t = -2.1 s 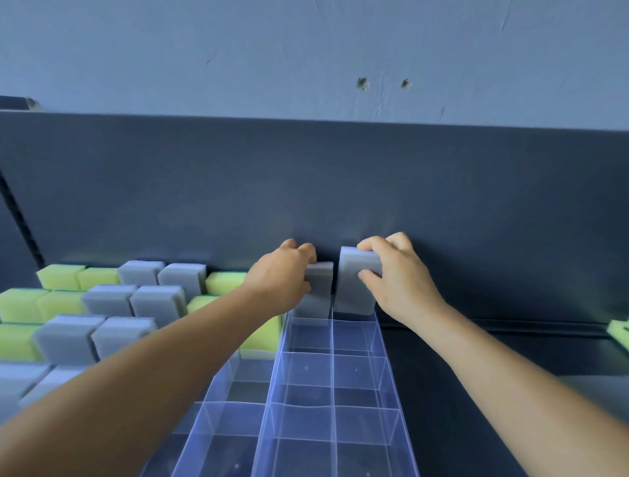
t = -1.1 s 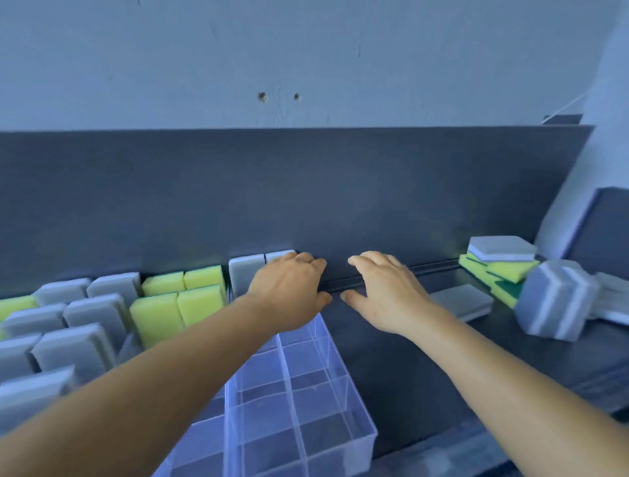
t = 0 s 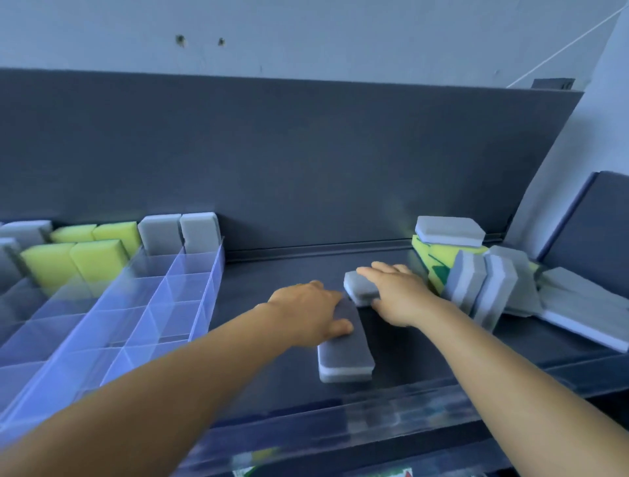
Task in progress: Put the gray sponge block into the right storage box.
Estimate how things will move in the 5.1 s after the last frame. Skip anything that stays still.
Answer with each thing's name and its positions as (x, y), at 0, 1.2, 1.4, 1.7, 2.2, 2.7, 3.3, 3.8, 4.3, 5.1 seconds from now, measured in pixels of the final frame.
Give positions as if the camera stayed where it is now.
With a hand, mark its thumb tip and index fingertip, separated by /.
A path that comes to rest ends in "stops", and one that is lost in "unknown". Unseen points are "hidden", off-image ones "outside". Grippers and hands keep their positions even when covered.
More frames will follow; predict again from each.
gray sponge block: (345, 344) (353, 352) (339, 332) (289, 314) (262, 287) (151, 231) (153, 251) (162, 255) (149, 247) (149, 247)
gray sponge block: (366, 288) (372, 295) (368, 287) (349, 285) (305, 273) (217, 215) (195, 243) (193, 251) (191, 246) (191, 246)
gray sponge block: (465, 281) (465, 281) (465, 281) (465, 281) (465, 281) (465, 281) (465, 281) (465, 281) (465, 281) (459, 295)
left hand: (352, 322)/(343, 301) (372, 323)/(336, 319) (353, 313)/(321, 304) (311, 281)/(304, 248) (261, 286)/(274, 245) (142, 225)/(135, 214) (147, 239)/(138, 231) (168, 252)/(151, 229) (293, 249)/(281, 216) (484, 292)/(495, 249)
right hand: (379, 296)/(359, 262) (347, 280)/(380, 266) (345, 273)/(366, 246) (323, 274)/(347, 249) (282, 262)/(301, 240) (213, 196)/(213, 179) (183, 230)/(178, 213) (181, 245)/(194, 210) (304, 255)/(322, 207) (518, 299)/(495, 233)

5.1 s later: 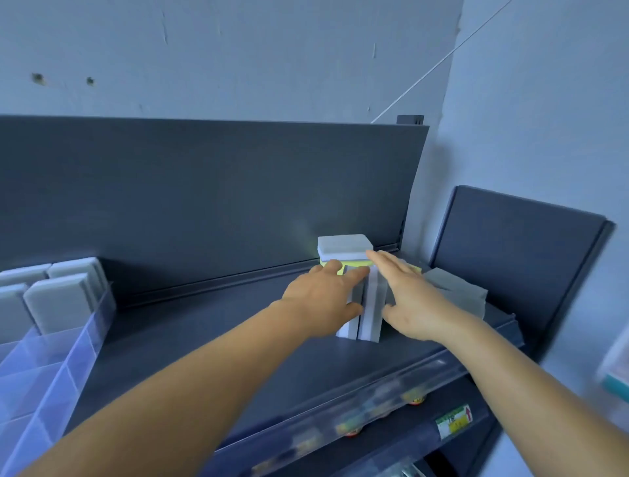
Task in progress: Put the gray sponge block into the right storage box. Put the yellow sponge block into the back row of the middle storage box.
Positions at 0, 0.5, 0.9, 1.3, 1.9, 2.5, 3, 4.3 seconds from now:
gray sponge block: (350, 307) (326, 294) (227, 287) (52, 286) outside (14, 345) hidden hidden
gray sponge block: (372, 303) (356, 309) (269, 287) (109, 284) (15, 315) (26, 340) hidden hidden
left hand: (360, 301)/(368, 261) (320, 282)/(310, 269) (209, 274)/(212, 250) outside/(13, 244) outside outside (30, 332)/(43, 285) (357, 258)/(344, 247)
right hand: (388, 303)/(365, 247) (353, 300)/(344, 273) (270, 272)/(262, 244) (123, 265)/(110, 232) (21, 284)/(13, 260) (20, 333)/(24, 306) (55, 340)/(88, 277) (375, 275)/(384, 246)

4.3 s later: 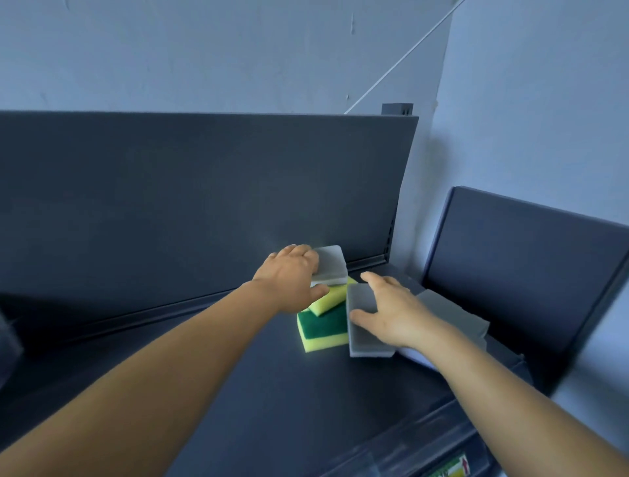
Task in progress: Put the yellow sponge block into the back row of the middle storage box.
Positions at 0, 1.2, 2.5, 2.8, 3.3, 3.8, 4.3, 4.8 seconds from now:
gray sponge block: (326, 266) (278, 282) outside outside outside outside outside outside
gray sponge block: (369, 321) (331, 335) outside outside outside outside stops
yellow sponge with green pad: (331, 299) (331, 299) (331, 299) (331, 299) (331, 299) (331, 299) (331, 299) (308, 298)
left hand: (327, 283)/(313, 268) (269, 286)/(263, 284) outside outside outside outside outside/(4, 320) (276, 351)/(276, 298)
right hand: (346, 308)/(361, 267) (315, 309)/(317, 288) outside outside outside outside (14, 414)/(71, 309) (302, 317)/(296, 271)

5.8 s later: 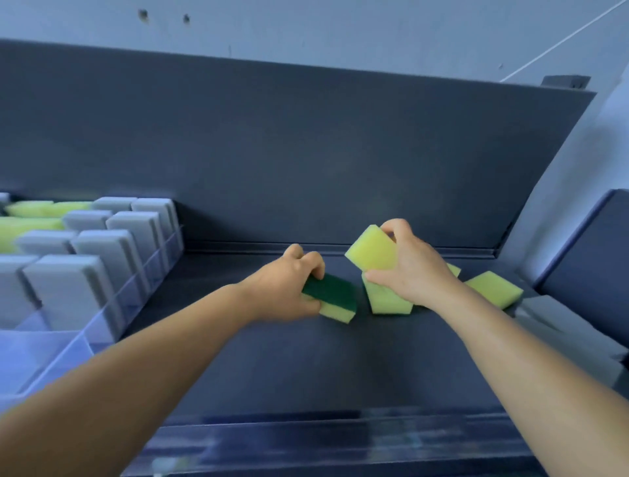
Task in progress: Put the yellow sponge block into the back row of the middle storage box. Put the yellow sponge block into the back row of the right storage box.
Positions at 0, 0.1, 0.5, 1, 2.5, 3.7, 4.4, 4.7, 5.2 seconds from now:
yellow sponge with green pad: (330, 296) (309, 283) (184, 228) outside outside hidden hidden hidden outside
yellow sponge with green pad: (374, 251) (359, 239) (235, 214) outside outside outside stops
yellow sponge with green pad: (387, 297) (387, 297) (387, 297) (387, 297) (387, 297) (387, 297) (362, 299) (323, 311) (273, 328)
yellow sponge with green pad: hidden hidden hidden hidden hidden (416, 270) (404, 277) (374, 285) (328, 289)
left hand: (318, 305)/(319, 279) (305, 286)/(306, 264) (180, 241)/(197, 204) outside outside (308, 283)/(312, 242) (368, 290)/(355, 294) (326, 312)/(319, 267) (275, 331)/(276, 287)
right hand: (364, 272)/(381, 231) (346, 259)/(361, 200) (218, 206)/(237, 166) outside outside/(9, 232) (334, 279)/(349, 247) (407, 274)/(413, 264) (369, 295)/(382, 253) (331, 273)/(324, 227)

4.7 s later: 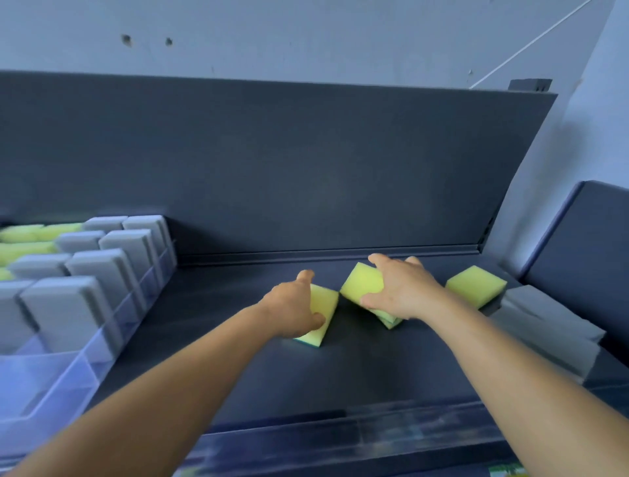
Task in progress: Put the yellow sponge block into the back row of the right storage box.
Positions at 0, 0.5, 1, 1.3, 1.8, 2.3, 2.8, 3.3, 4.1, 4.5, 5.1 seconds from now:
yellow sponge with green pad: (317, 315) (270, 334) (59, 284) outside outside outside outside outside stops
yellow sponge with green pad: (365, 286) (321, 292) (93, 266) outside outside outside outside hidden hidden hidden hidden
yellow sponge with green pad: (389, 319) (389, 319) (389, 319) (389, 319) (389, 319) (389, 319) (389, 319) (389, 319) (389, 319) (413, 276) (381, 302)
yellow sponge with green pad: (476, 286) (476, 286) (476, 286) (476, 286) (476, 286) (476, 286) (476, 286) (476, 286) (476, 286) (470, 284) (408, 298)
left hand: (321, 315)/(311, 272) (272, 337)/(271, 295) (85, 245)/(75, 225) outside outside outside outside outside (376, 314)/(375, 262) (428, 303)/(422, 269) (381, 300)/(376, 277)
right hand: (360, 296)/(371, 255) (323, 278)/(313, 234) (118, 222)/(146, 194) outside outside outside outside outside/(3, 265) (403, 311)/(425, 269) (452, 297)/(472, 275) (414, 296)/(416, 276)

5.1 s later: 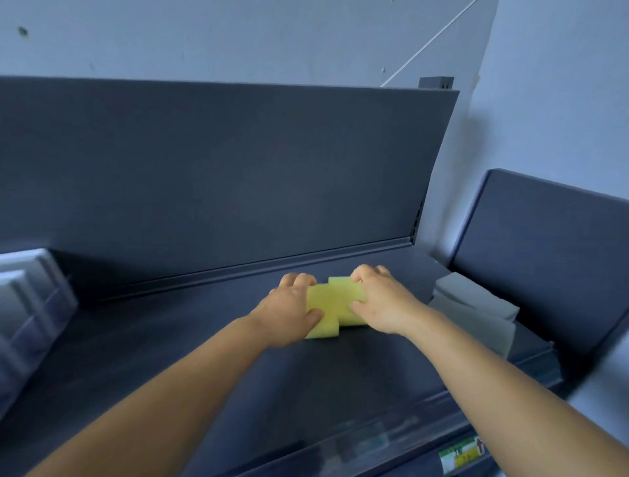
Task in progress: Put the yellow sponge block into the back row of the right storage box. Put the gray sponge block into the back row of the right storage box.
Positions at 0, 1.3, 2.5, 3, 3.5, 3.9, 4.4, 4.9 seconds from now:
yellow sponge with green pad: (320, 311) outside outside outside outside outside hidden hidden
yellow sponge with green pad: (349, 300) outside outside outside outside outside hidden hidden
left hand: (319, 310)/(313, 285) outside outside outside outside (124, 468)/(143, 368) (438, 373)/(423, 305) (479, 348)/(472, 318)
right hand: (352, 301)/(353, 278) outside outside outside outside (157, 451)/(200, 351) (468, 341)/(465, 295) (478, 298)/(479, 285)

